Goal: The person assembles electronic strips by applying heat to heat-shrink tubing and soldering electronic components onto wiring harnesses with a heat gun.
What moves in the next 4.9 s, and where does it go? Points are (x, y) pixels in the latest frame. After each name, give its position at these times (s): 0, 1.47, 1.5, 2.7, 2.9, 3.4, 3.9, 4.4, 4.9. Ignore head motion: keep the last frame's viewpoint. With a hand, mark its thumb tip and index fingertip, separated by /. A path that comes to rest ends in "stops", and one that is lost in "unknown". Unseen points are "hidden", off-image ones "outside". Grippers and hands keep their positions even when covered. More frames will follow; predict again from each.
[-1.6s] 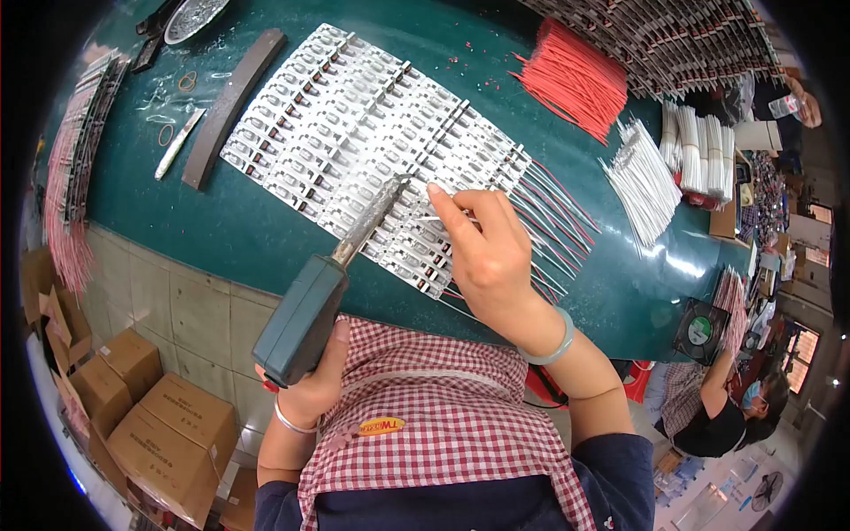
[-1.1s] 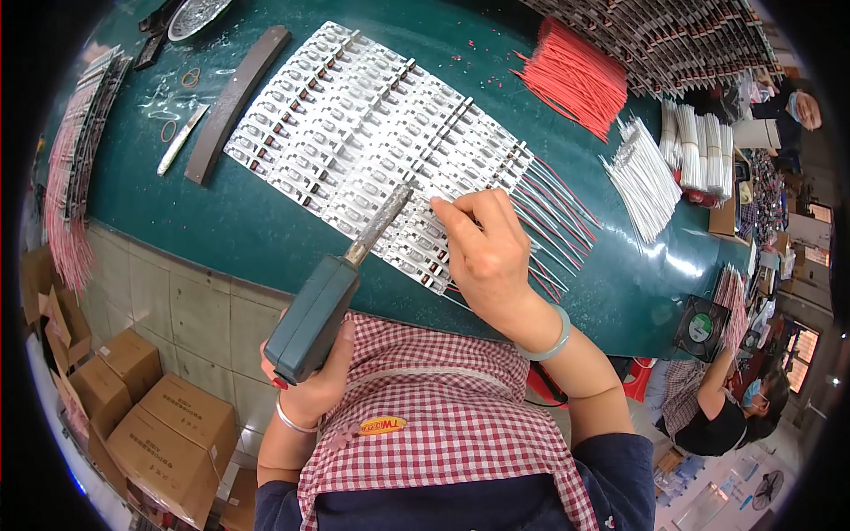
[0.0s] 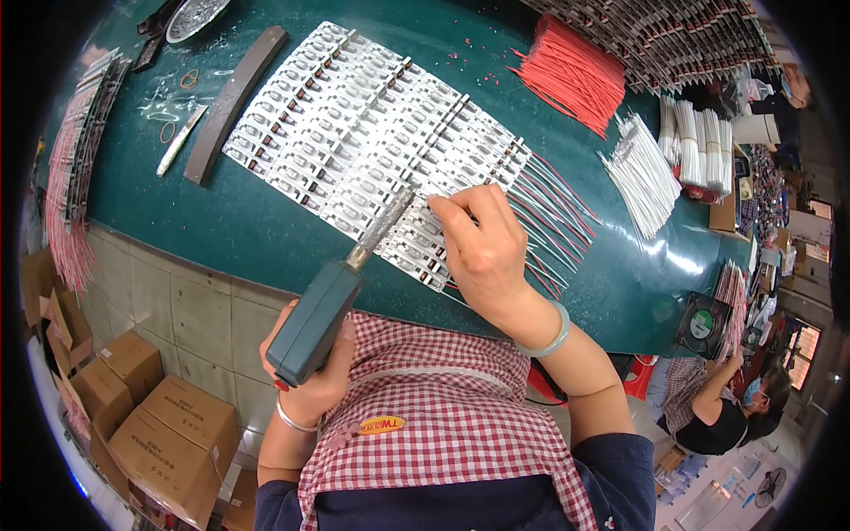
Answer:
dark green soldering gun: (329, 297) (294, 294) (294, 290) (270, 279) (261, 293) (262, 291) (313, 313) (319, 312) (327, 313)
small bunch of white wires: hidden hidden hidden (611, 155) (592, 144) (483, 238) (462, 247) stops
left hand: (344, 329)/(337, 313) (325, 327)/(310, 304) (322, 323)/(305, 299) (306, 313)/(281, 282) (296, 323)/(271, 293) (292, 334)/(268, 285) (332, 343)/(320, 325) (333, 344)/(324, 327) (332, 343)/(326, 332)
right hand: (450, 222)/(438, 202) (449, 223)/(445, 210) (452, 223)/(447, 210) (611, 182)/(604, 169) (579, 179)/(577, 177) (457, 233)/(443, 219) (437, 252)/(423, 227) stops

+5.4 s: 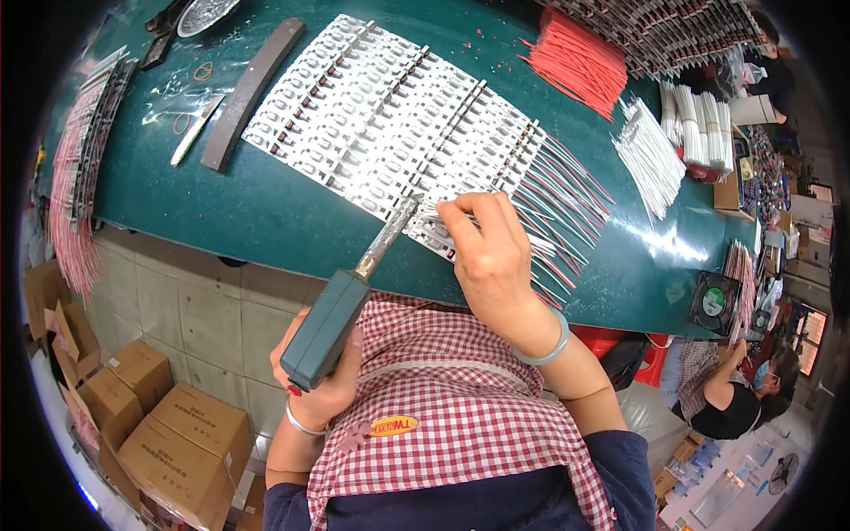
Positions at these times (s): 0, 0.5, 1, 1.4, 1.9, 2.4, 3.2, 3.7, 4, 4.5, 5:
dark green soldering gun: (339, 305) (345, 301) (341, 302) (350, 299) (353, 296) (331, 304) (311, 295) (299, 304) (333, 309) (345, 306) (322, 321)
left hand: (351, 334)/(341, 319) (356, 330)/(348, 315) (354, 331)/(346, 315) (357, 329)/(351, 314) (358, 324)/(353, 310) (351, 333)/(339, 316) (349, 334)/(328, 309) (337, 343)/(310, 307) (355, 340)/(343, 321) (356, 338)/(349, 325) (348, 345)/(335, 329)

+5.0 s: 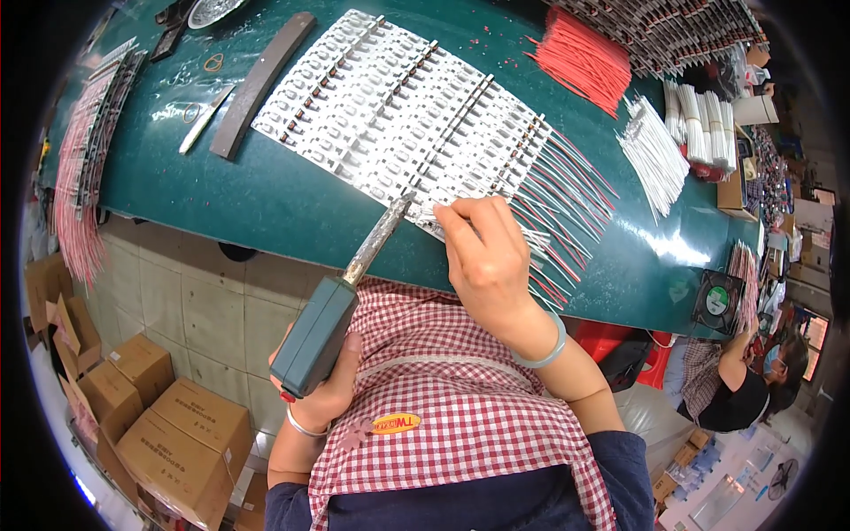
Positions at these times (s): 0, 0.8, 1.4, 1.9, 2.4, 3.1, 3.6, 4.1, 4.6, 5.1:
dark green soldering gun: (327, 312) (339, 312) (328, 323) (341, 319) (324, 325) (302, 280) (310, 259) (304, 241) (339, 207) (407, 159)
small bunch of white wires: (482, 228) (478, 233) (472, 240) (472, 239) (470, 241) (630, 164) hidden hidden hidden hidden
small bunch of red wires: hidden hidden hidden hidden hidden hidden (563, 53) (575, 45) (561, 103) (548, 126)
left hand: (352, 337)/(340, 320) (353, 341)/(345, 328) (346, 349)/(333, 331) (349, 347)/(344, 334) (343, 350)/(333, 336) (333, 310)/(314, 287) (335, 287)/(316, 266) (340, 264)/(345, 279) (379, 248)/(343, 206) (429, 206)/(409, 175)
right hand: (454, 235)/(444, 210) (449, 240)/(439, 213) (444, 251)/(434, 224) (443, 252)/(433, 225) (441, 249)/(430, 226) (619, 168)/(623, 150) (557, 61)/(558, 45) (572, 50)/(572, 47) (544, 111)/(541, 105) (527, 130)/(511, 107)

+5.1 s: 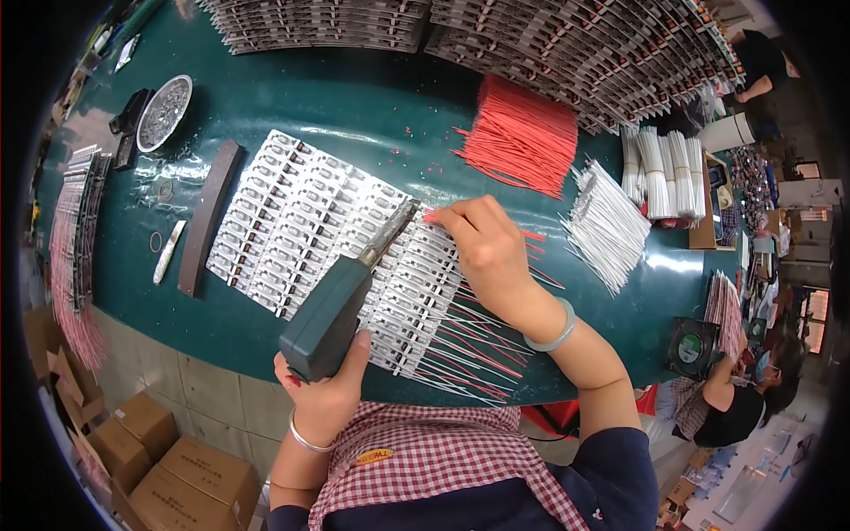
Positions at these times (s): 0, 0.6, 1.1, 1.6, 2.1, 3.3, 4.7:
dark green soldering gun: (339, 296) (366, 290) (332, 293) (354, 305) (354, 308) (351, 320) (341, 336)
small bunch of red wires: (482, 226) (480, 232) (479, 231) (475, 239) (475, 238) (469, 247) (463, 257)
left hand: (363, 336)/(342, 312) (374, 326)/(364, 317) (360, 334)/(336, 309) (368, 338)/(358, 328) (368, 339)/(358, 327) (363, 350)/(354, 341) (354, 364)/(345, 351)
right hand: (461, 232)/(441, 214) (455, 242)/(445, 213) (453, 241)/(447, 212) (448, 250)/(441, 222) (451, 249)/(436, 221) (441, 262)/(434, 231) (433, 268)/(429, 246)

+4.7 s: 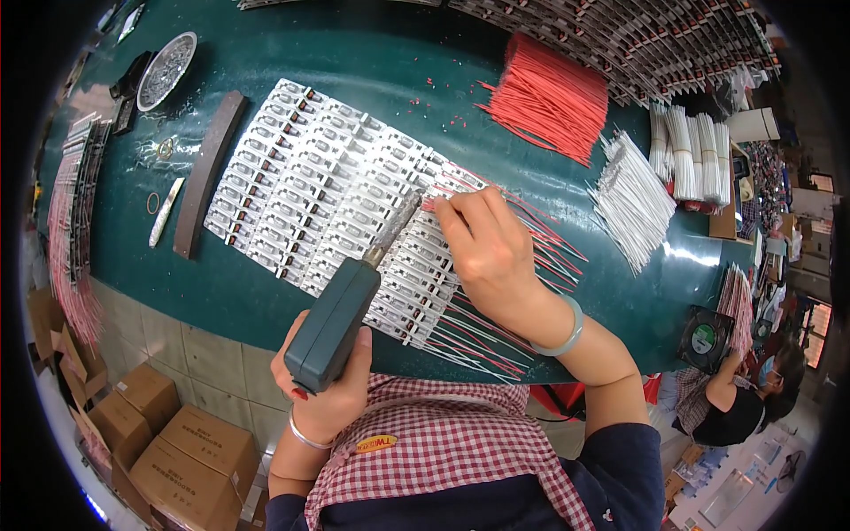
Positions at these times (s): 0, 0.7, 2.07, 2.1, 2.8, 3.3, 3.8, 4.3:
dark green soldering gun: (347, 301) (344, 310) (345, 321) (345, 321) (327, 331) (338, 331) (329, 336) (326, 344)
small bunch of red wires: (485, 219) (479, 231) (471, 245) (471, 245) (469, 253) (463, 259) (461, 262) (456, 272)
left hand: (360, 332)/(351, 318) (357, 341)/(346, 328) (354, 351)/(344, 340) (354, 351)/(345, 340) (347, 361)/(332, 344) (349, 362)/(338, 350) (343, 366)/(334, 356) (343, 370)/(330, 356)
right hand: (451, 230)/(447, 205) (447, 244)/(439, 212) (443, 254)/(432, 225) (442, 253)/(432, 224) (447, 259)/(430, 231) (439, 266)/(424, 239) (434, 267)/(426, 239) (436, 274)/(418, 250)

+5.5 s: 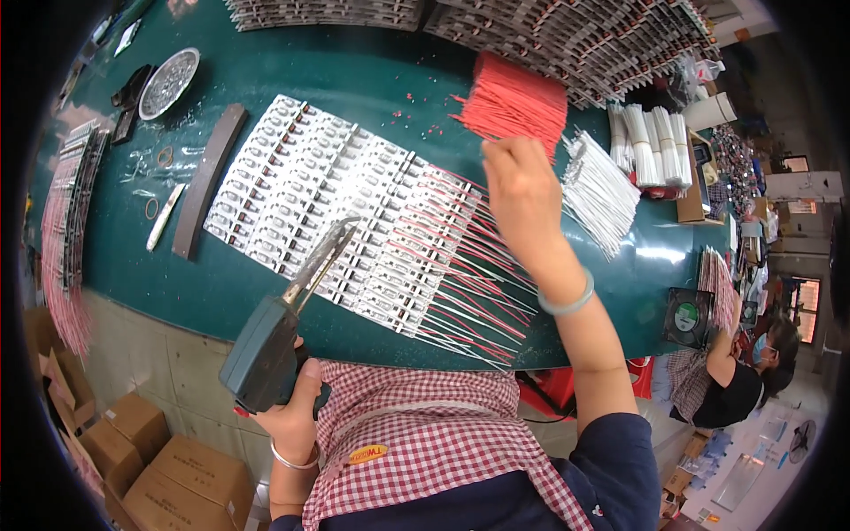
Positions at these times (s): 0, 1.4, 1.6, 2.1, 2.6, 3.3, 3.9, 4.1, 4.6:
dark green soldering gun: (272, 332) (264, 338) (244, 339) (281, 340) (317, 344) (312, 348) (306, 358) (311, 357) (317, 354)
small bunch of red wires: hidden (476, 125) (479, 135) (435, 265) (436, 272) (437, 270) (431, 277) stops
left hand: (314, 367)/(284, 336) (299, 369)/(267, 340) (285, 374)/(250, 332) (313, 376)/(289, 346) (328, 373)/(321, 356) (327, 376)/(318, 362) stops
right hand: (492, 166)/(490, 152) (471, 161)/(468, 165) (474, 169)/(469, 165) (416, 269)/(400, 257) (414, 283)/(400, 257) (415, 279)/(402, 257) (410, 285)/(393, 270) stops

